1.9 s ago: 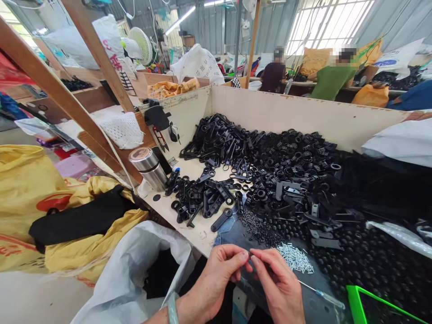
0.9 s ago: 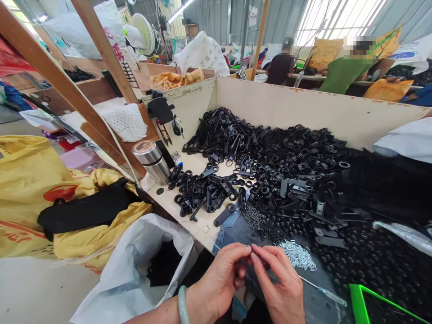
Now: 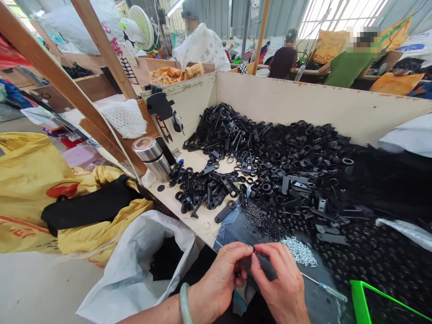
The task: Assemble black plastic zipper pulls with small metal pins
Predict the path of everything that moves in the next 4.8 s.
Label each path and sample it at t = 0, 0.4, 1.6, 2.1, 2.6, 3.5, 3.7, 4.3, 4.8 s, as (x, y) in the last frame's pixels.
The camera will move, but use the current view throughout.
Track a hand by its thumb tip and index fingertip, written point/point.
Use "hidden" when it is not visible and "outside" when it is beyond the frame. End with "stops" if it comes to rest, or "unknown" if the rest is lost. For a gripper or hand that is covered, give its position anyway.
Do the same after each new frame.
black plastic clip arm with ring end: (225, 212) (225, 212) (248, 266) (240, 268) (242, 258) (245, 256) (247, 258) (247, 255) (250, 256)
small dark metal spring: (253, 249) (250, 252) (256, 266) (256, 266) (260, 266) stops
left hand: (250, 252)/(247, 256) (249, 255)/(248, 260) (251, 252)/(252, 251) (244, 258)/(247, 253) (255, 255)/(253, 249) (246, 258)/(247, 249) (251, 259)/(251, 252) (251, 255)/(249, 247) (255, 256)/(255, 252)
right hand: (256, 254)/(255, 251) (255, 257)/(253, 254) (260, 270)/(257, 269) (259, 272)/(258, 269) (262, 272)/(261, 268) stops

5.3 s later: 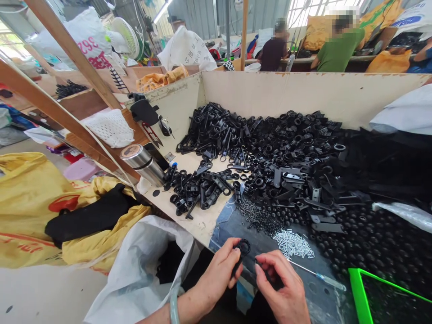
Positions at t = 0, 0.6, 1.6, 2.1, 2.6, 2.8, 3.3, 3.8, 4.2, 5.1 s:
black plastic clip arm with ring end: (240, 254) (240, 264) (238, 253) (239, 252) (238, 251) (240, 251) (239, 249) (238, 247) stops
small dark metal spring: (255, 260) (254, 262) (243, 255) (242, 252) (242, 254) (242, 255) (239, 255) hidden hidden hidden
left hand: (242, 249)/(246, 247) (248, 273)/(247, 258) (245, 268)/(248, 254) (245, 268)/(245, 257) (242, 261)/(243, 258) (241, 259)/(243, 258) (239, 261)/(241, 258) (240, 260)/(240, 256) stops
right hand: (257, 266)/(256, 263) (256, 267)/(255, 263) (245, 260)/(243, 254) (244, 261)/(240, 253) (245, 266)/(240, 256) (245, 266)/(241, 257) (243, 261)/(241, 264) (243, 254)/(243, 262) (243, 250)/(244, 260) (247, 247)/(246, 255)

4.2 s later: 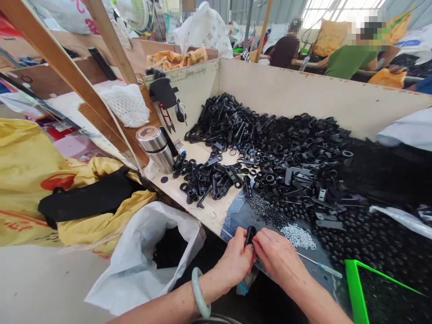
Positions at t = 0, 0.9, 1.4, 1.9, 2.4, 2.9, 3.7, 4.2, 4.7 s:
black plastic clip arm with ring end: (250, 237) (249, 237) (249, 236) (248, 236) (250, 236) (249, 239) (252, 220) (262, 228) (256, 232)
left hand: (254, 248)/(253, 243) (254, 248)/(253, 243) (254, 248)/(253, 242) (257, 247)/(252, 241) (258, 247)/(251, 243) (252, 261)/(253, 244) (258, 216)/(254, 228) (263, 223)/(269, 222) (256, 223)/(265, 226)
right hand: (257, 239)/(257, 249) (259, 237)/(258, 245) (259, 237)/(258, 244) (261, 243)/(256, 246) (259, 235)/(258, 242) (260, 258)/(249, 254) (363, 220)/(356, 212) (322, 198)/(314, 195) (278, 257)/(265, 248)

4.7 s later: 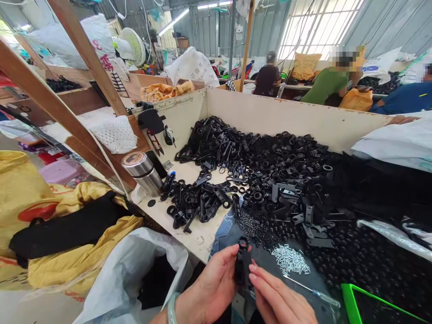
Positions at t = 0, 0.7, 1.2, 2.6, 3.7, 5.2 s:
black plastic clip arm with ring end: (240, 258) (240, 265) (245, 265) (254, 276) (243, 262) hidden
flat black plastic clip half: (246, 267) (244, 269) (247, 267) (256, 276) (247, 261) hidden
left hand: (240, 248)/(249, 250) (249, 259)/(250, 256) unknown
right hand: (262, 289)/(247, 279) (255, 294)/(243, 286) (258, 304)/(245, 292) (254, 283)/(245, 264) (242, 268)/(239, 260) (253, 255)/(247, 239)

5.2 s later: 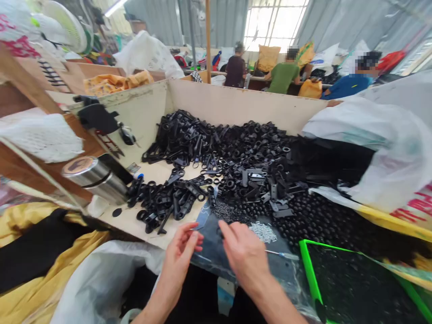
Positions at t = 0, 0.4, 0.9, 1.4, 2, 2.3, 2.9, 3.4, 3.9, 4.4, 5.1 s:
black plastic clip arm with ring end: hidden (225, 237) (225, 241) (225, 245) (226, 246) (228, 245) hidden hidden hidden hidden hidden
small silver screw: hidden hidden hidden hidden (271, 236) (246, 240) (235, 237) hidden hidden hidden hidden
grey electric screwdriver: hidden outside outside hidden hidden hidden hidden hidden (342, 265) (289, 226) (276, 222)
left hand: (198, 231)/(198, 224) (223, 235)/(227, 225) (276, 224)/(276, 228) (227, 242)/(232, 238) (233, 242)/(238, 238) (235, 241)/(239, 237) (235, 240)/(239, 238) (235, 242)/(239, 241) (234, 241)/(237, 243) (234, 242)/(235, 244) (234, 242)/(237, 240)
right hand: (226, 239)/(220, 225) (242, 246)/(233, 232) (260, 269)/(250, 263) (278, 234)/(273, 234) (273, 239)/(272, 238) (250, 244)/(247, 241) (241, 241)/(233, 239) unknown

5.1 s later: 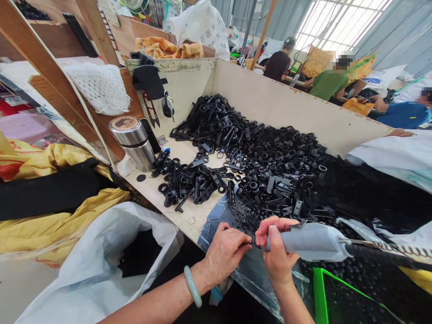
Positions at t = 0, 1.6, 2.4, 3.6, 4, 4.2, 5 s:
black plastic clip arm with ribbed inside: (231, 192) (232, 190) (219, 209) stops
small dark metal spring: hidden hidden hidden (233, 239) (230, 235) (231, 233) (245, 248)
left hand: (250, 245)/(254, 244) (225, 210)/(236, 204) (217, 233)/(225, 229) (238, 239)/(235, 250) (234, 231)/(230, 239) (231, 229)/(229, 236) (246, 245)/(244, 252)
right hand: (270, 225)/(275, 231) (276, 257)/(277, 251) (237, 232)/(234, 232) (246, 244)/(242, 244) (241, 225)/(238, 228) (244, 228)/(240, 229) (248, 252)/(248, 251)

